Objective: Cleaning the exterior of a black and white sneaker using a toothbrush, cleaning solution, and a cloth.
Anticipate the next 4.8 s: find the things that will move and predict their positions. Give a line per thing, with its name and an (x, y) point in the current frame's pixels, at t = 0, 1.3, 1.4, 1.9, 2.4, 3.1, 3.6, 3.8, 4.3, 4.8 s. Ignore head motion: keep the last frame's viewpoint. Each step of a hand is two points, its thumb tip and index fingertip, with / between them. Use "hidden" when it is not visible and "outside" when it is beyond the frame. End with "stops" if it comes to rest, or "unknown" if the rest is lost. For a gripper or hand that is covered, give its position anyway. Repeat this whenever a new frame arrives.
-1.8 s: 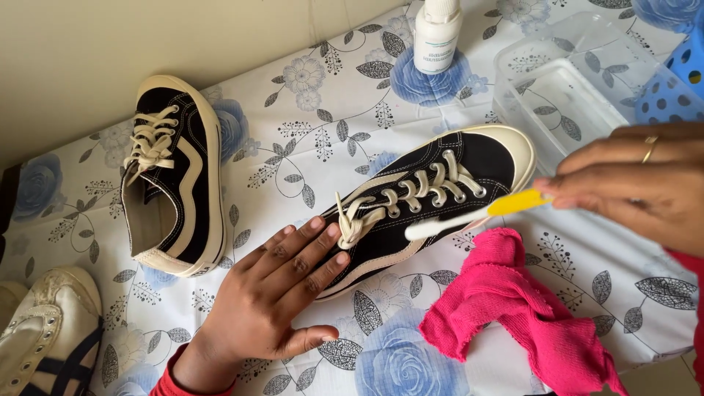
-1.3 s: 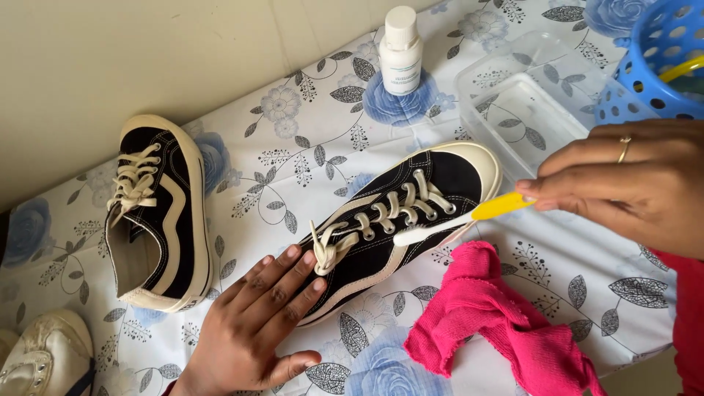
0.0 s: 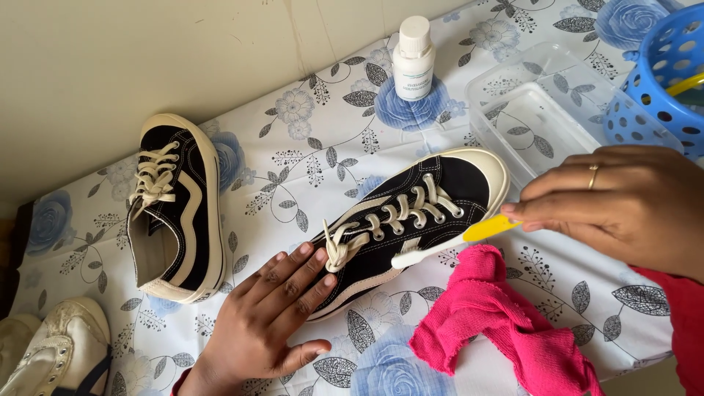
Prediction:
white and yellow toothbrush: (492, 227) (490, 230) (479, 241) (465, 251) (454, 257) (471, 249) (489, 228) (481, 238) (518, 201) (485, 236)
right hand: (531, 223)/(511, 218) (532, 227)/(514, 227) (519, 238)/(498, 234) (506, 243)/(487, 243) (498, 239)/(472, 244) (505, 241)/(482, 235) (526, 229)/(499, 213) (518, 236)/(490, 222) (592, 227)/(534, 192) (521, 235)/(493, 221)

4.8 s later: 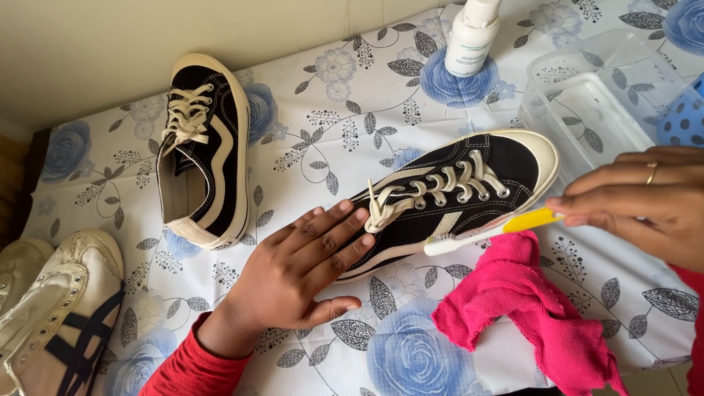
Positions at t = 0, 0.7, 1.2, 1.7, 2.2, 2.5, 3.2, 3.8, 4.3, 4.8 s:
white and yellow toothbrush: (531, 219) (494, 236) (488, 234) (513, 225) (512, 222) (484, 234) (450, 245) (449, 243) (456, 234) (433, 243)
right hand: (569, 223)/(544, 204) (542, 225)/(519, 223) (534, 213)/(514, 226) (551, 220)/(533, 213) (550, 221)/(528, 207) (526, 219)/(504, 219) (488, 240)/(473, 236) (487, 238)/(469, 227) (488, 221)/(474, 225) (468, 229)/(454, 232)

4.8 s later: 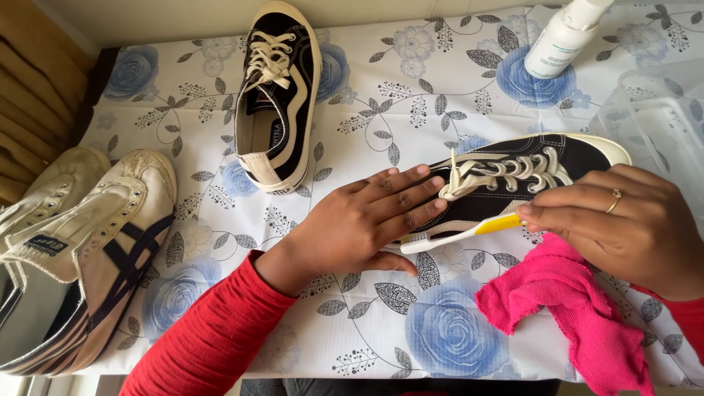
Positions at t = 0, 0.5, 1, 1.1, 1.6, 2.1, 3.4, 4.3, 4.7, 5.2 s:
white and yellow toothbrush: (500, 223) (480, 239) (458, 254) (465, 247) (462, 250) (456, 255) (475, 256) (441, 267) (449, 265) (463, 268)
left hand: (421, 274)/(443, 203) (403, 298)/(440, 204) (401, 296)/(440, 203) (403, 297)/(437, 199) (386, 287)/(424, 184) (391, 292)/(427, 187) (401, 289)/(436, 197) (393, 307)/(437, 195) (396, 307)/(438, 195) (398, 296)/(434, 202)
right hand: (540, 216)/(527, 216) (521, 248)/(506, 234) (496, 262)/(483, 254) (505, 266)/(491, 247) (498, 265)/(489, 252) (491, 268)/(483, 258) (518, 276)/(500, 256) (476, 279)/(467, 272) (488, 287)/(475, 268) (505, 289)/(488, 272)

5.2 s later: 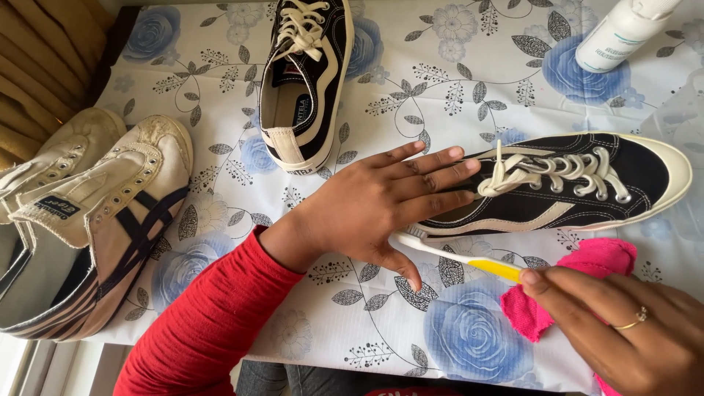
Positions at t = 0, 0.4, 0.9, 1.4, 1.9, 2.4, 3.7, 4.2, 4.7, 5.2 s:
white and yellow toothbrush: (498, 270) (527, 251) (529, 252) (522, 254) (523, 252) (549, 239) (556, 236) (570, 229) (556, 238) (573, 232)
left hand: (425, 293)/(471, 196) (429, 285)/(472, 195) (430, 284)/(472, 195) (430, 288)/(477, 203) (432, 287)/(478, 202) (434, 287)/(478, 201) (441, 282)/(480, 200) (449, 283)/(480, 199) stops
right hand: (545, 295)/(527, 276) (593, 260)/(555, 251) (586, 266)/(559, 254) (577, 256)/(550, 253) (575, 252)/(552, 255) (594, 255)/(578, 237) (605, 249)/(585, 230) (615, 245)/(599, 225) (598, 241)/(580, 232) (621, 240)/(601, 225)

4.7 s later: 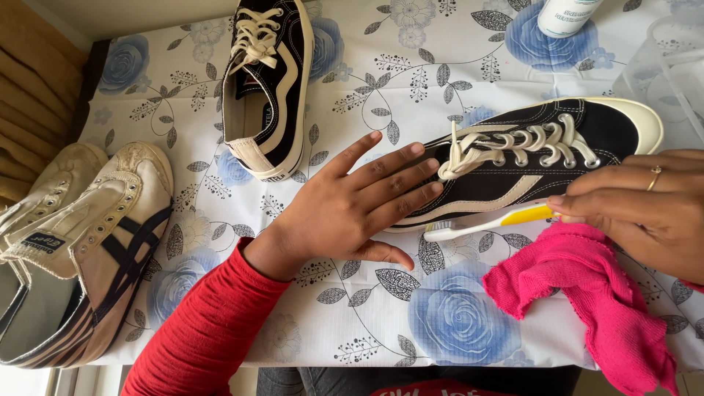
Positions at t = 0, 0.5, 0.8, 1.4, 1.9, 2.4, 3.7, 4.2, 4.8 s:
white and yellow toothbrush: (528, 213) (545, 205) (549, 194) (551, 194) (547, 205) (539, 210) (572, 195) (564, 197) (584, 168)
left hand: (419, 269)/(441, 186) (422, 271)/(442, 188) (424, 267)/(442, 187) (423, 269)/(441, 187) (423, 269)/(444, 192) (424, 268)/(443, 191) (439, 265)/(453, 196) (441, 264)/(453, 194) (440, 262)/(452, 190)
right hand: (570, 211)/(550, 204) (594, 208)/(571, 194) (594, 207)/(576, 190) (599, 199)/(574, 185) (589, 202)/(567, 191) (578, 206)/(561, 199) (610, 196)/(592, 182) (607, 190)/(586, 181) (622, 174)/(611, 160)

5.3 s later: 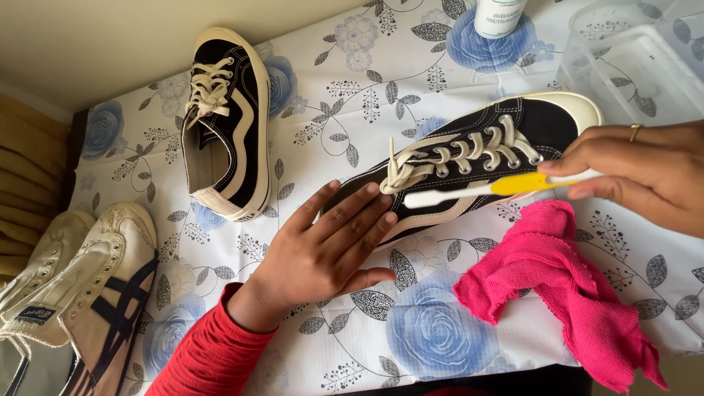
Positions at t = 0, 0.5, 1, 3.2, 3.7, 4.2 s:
white and yellow toothbrush: (520, 184) (519, 197) (522, 190) outside outside outside
pink cloth: (556, 277) (556, 277) (556, 277) (556, 277) (563, 296) (561, 308)
right hand: (574, 195)/(549, 171) (573, 197)/(546, 175) (576, 180)/(545, 166) outside (540, 273)/(525, 227) (512, 304)/(484, 238)

